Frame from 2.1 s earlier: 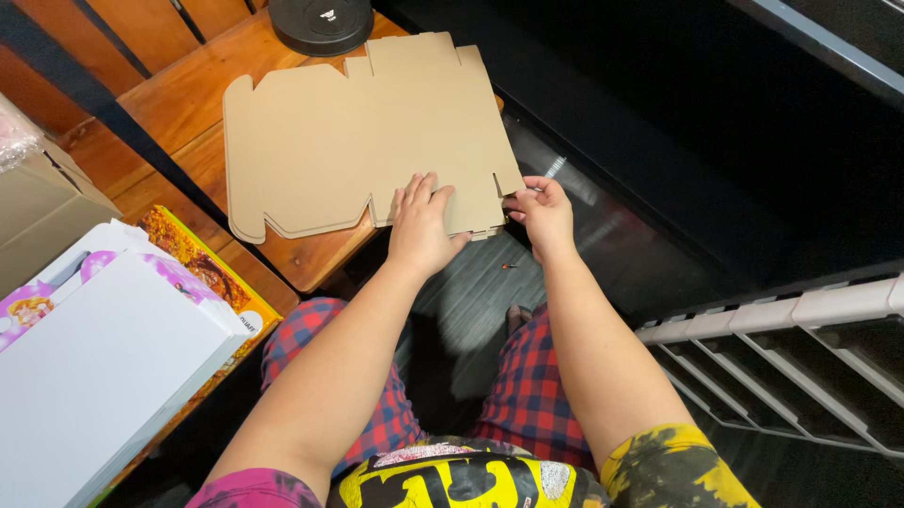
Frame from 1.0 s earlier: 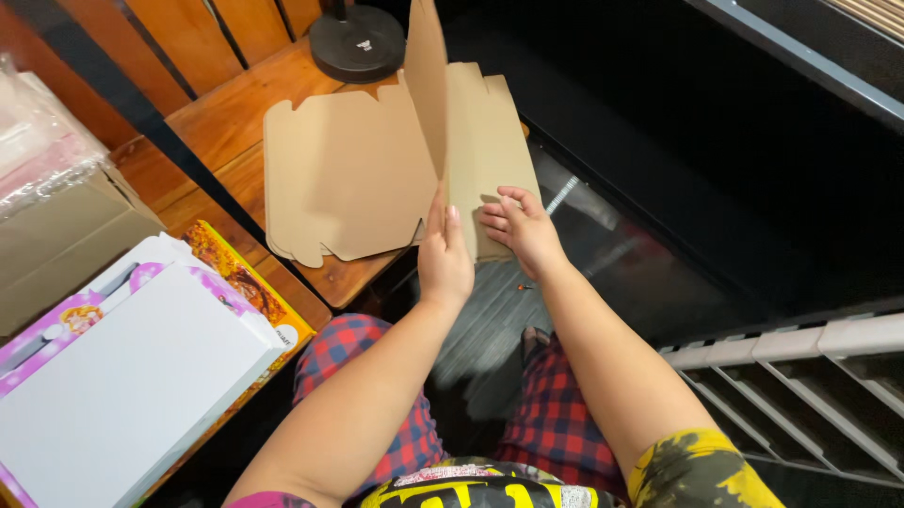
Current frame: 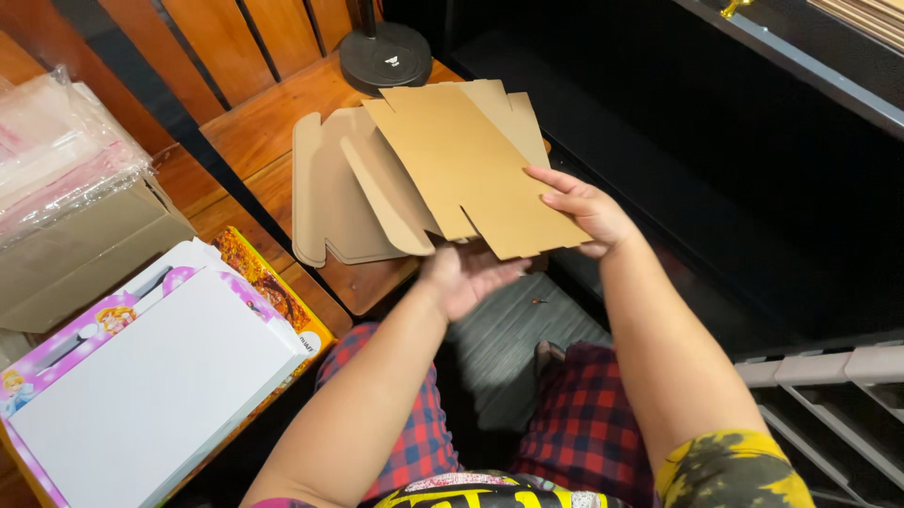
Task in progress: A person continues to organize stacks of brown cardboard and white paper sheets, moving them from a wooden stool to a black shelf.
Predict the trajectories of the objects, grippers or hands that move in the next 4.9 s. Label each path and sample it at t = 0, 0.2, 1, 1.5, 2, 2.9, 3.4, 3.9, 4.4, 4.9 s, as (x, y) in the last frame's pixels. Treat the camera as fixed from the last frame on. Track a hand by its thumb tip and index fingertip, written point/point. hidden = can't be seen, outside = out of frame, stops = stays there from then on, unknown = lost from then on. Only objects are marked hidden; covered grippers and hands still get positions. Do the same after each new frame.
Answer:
brown cardboard box blank: (473, 172) (491, 186) (448, 166) (466, 179) (465, 182) (540, 117) outside outside outside outside
left hand: (476, 235)/(505, 236) (340, 191)/(407, 182) (402, 192)/(393, 197) (388, 212)/(343, 189) (381, 236)/(379, 211) (396, 227)/(369, 175) outside outside outside outside
right hand: (543, 199)/(533, 168) (577, 207)/(560, 174) (558, 212)/(538, 202) (529, 227)/(544, 214) (540, 245)/(546, 217) (657, 252)/(677, 185) outside outside outside outside

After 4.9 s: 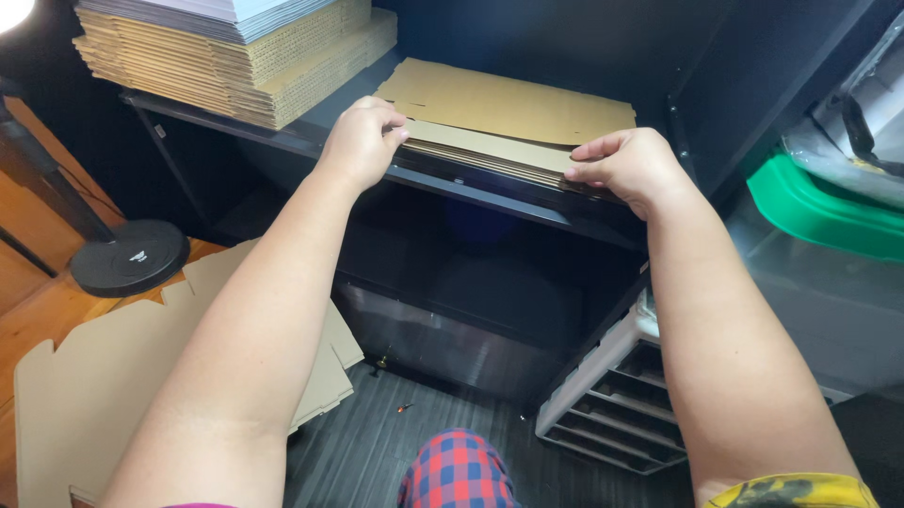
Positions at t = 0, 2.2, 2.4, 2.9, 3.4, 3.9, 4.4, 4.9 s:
left hand: (401, 129)/(403, 121) (288, 405)/(275, 382) (273, 403)/(259, 381) (298, 409)/(284, 379) (290, 405)/(271, 367) (287, 401)/(269, 369) (294, 403)/(270, 367) (306, 411)/(273, 364)

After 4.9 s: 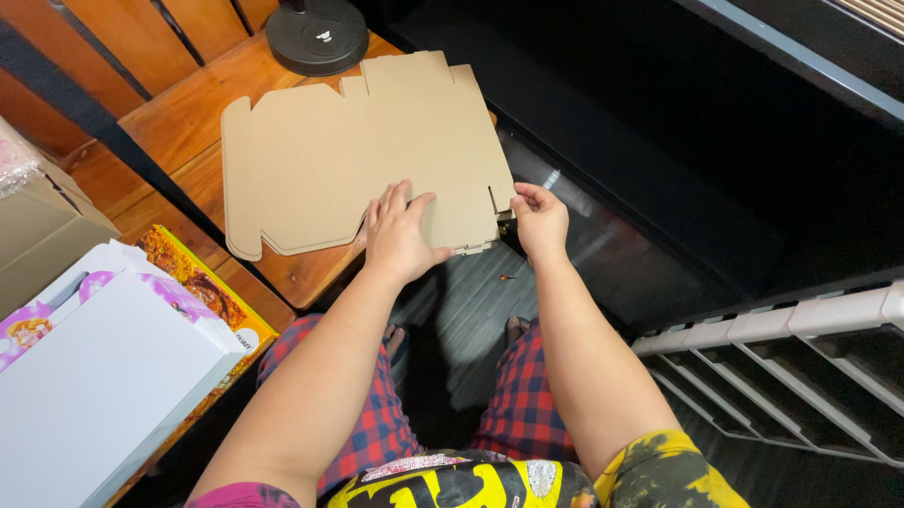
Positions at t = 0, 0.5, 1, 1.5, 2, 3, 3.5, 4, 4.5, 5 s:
brown cardboard box blank: (367, 157) (369, 155) (369, 155) (365, 158) (377, 136) (362, 148) (404, 162) (443, 151) (435, 159) (423, 164)
left hand: (453, 254)/(431, 197) (454, 254)/(436, 198) (459, 244)/(437, 198) (459, 235)/(445, 196) (393, 205)/(389, 184) (437, 220)/(417, 213) (416, 224)/(401, 193) (342, 177)/(370, 175) (365, 191)/(357, 191) (350, 196)/(331, 203)
right hand: (515, 199)/(516, 186) (512, 198)/(517, 185) (513, 196)/(517, 187) (522, 190)/(522, 182) (467, 178)/(467, 167) (428, 179)/(433, 154) (466, 173)/(469, 156) (502, 159)/(500, 161) (475, 186)/(477, 185) (511, 190)/(520, 192)

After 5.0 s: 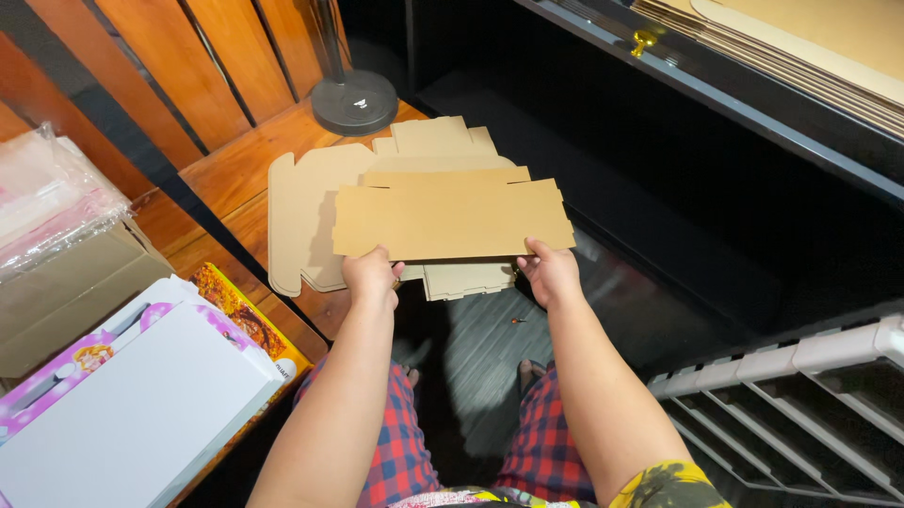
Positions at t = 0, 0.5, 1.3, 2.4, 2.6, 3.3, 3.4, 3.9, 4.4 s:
brown cardboard box blank: (449, 214) (436, 173) outside (892, 14) (882, 21) (866, 25) (864, 28) (853, 45) (853, 45)
left hand: (382, 242)/(364, 248) (349, 239)/(333, 238) outside/(644, 3) outside outside outside outside (684, 9)/outside (501, 221)/(497, 211)
right hand: (528, 238)/(536, 240) (538, 212)/(556, 191) outside outside outside outside outside outside (668, 178)/(679, 163)

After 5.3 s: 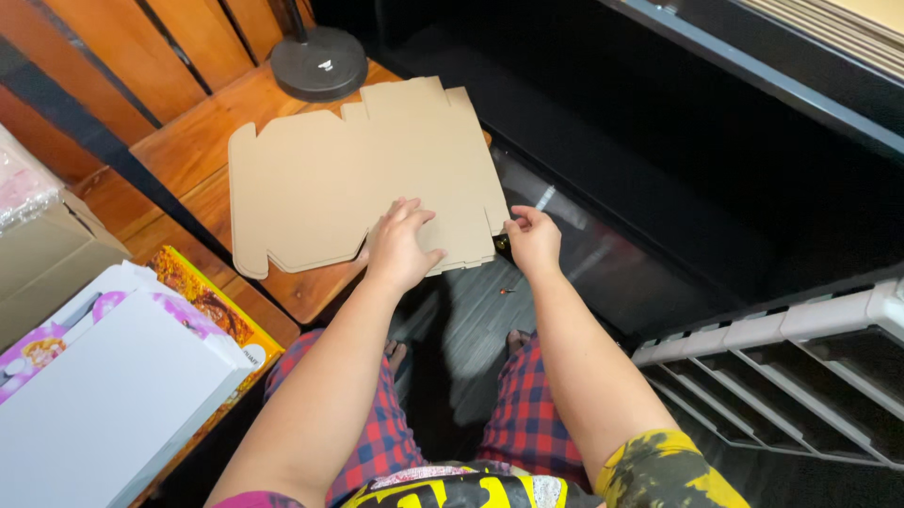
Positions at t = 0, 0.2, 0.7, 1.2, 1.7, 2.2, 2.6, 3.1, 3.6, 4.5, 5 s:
brown cardboard box blank: (367, 178) (367, 178) (367, 178) (367, 178) (367, 178) (370, 174) (349, 169) (368, 169) (419, 169) (372, 161) (390, 161)
left hand: (442, 252)/(432, 215) (448, 263)/(436, 218) (455, 271)/(442, 220) (454, 271)/(441, 221) (463, 273)/(443, 216) (450, 230)/(428, 191) (381, 207)/(387, 204) (469, 280)/(468, 270) (315, 171)/(369, 172) (341, 192)/(336, 195) (336, 203)/(308, 198)
right hand: (508, 225)/(512, 213) (505, 224)/(511, 213) (505, 225)/(511, 213) (505, 225)/(510, 213) (502, 214)/(510, 201) (507, 173)/(492, 165) (427, 187)/(424, 186) (435, 190)/(435, 169) (505, 193)/(495, 162) (481, 186)/(447, 191) (472, 200)/(511, 196)

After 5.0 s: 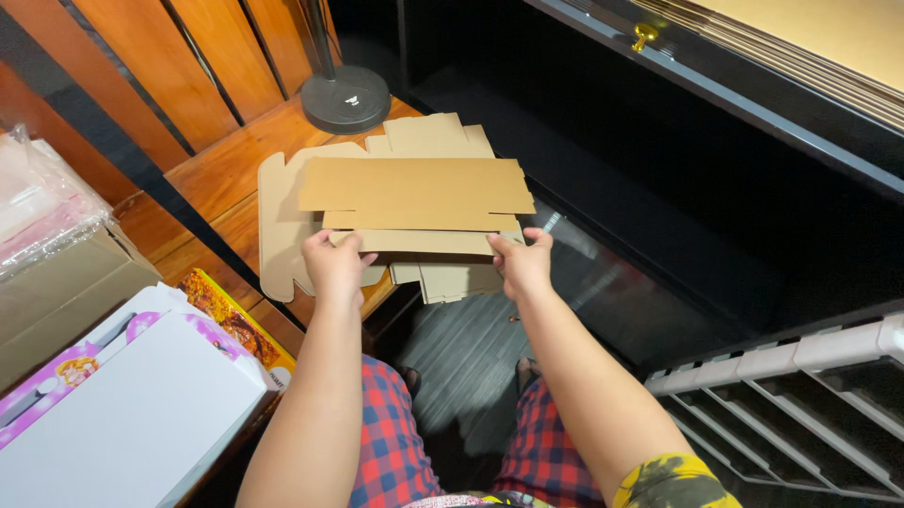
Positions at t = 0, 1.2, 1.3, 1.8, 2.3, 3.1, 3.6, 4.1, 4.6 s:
brown cardboard box blank: (417, 198) (425, 206) (424, 212) (479, 151) outside outside outside outside outside
left hand: (359, 235)/(331, 229) (356, 248)/(350, 229) (350, 253)/(340, 230) (363, 264)/(324, 215) (668, 25)/outside outside (779, 3)/outside (719, 5)/outside (721, 13)/outside
right hand: (489, 233)/(525, 230) (515, 231)/(518, 213) (519, 233)/(522, 213) (661, 231)/(663, 179) outside outside outside outside outside

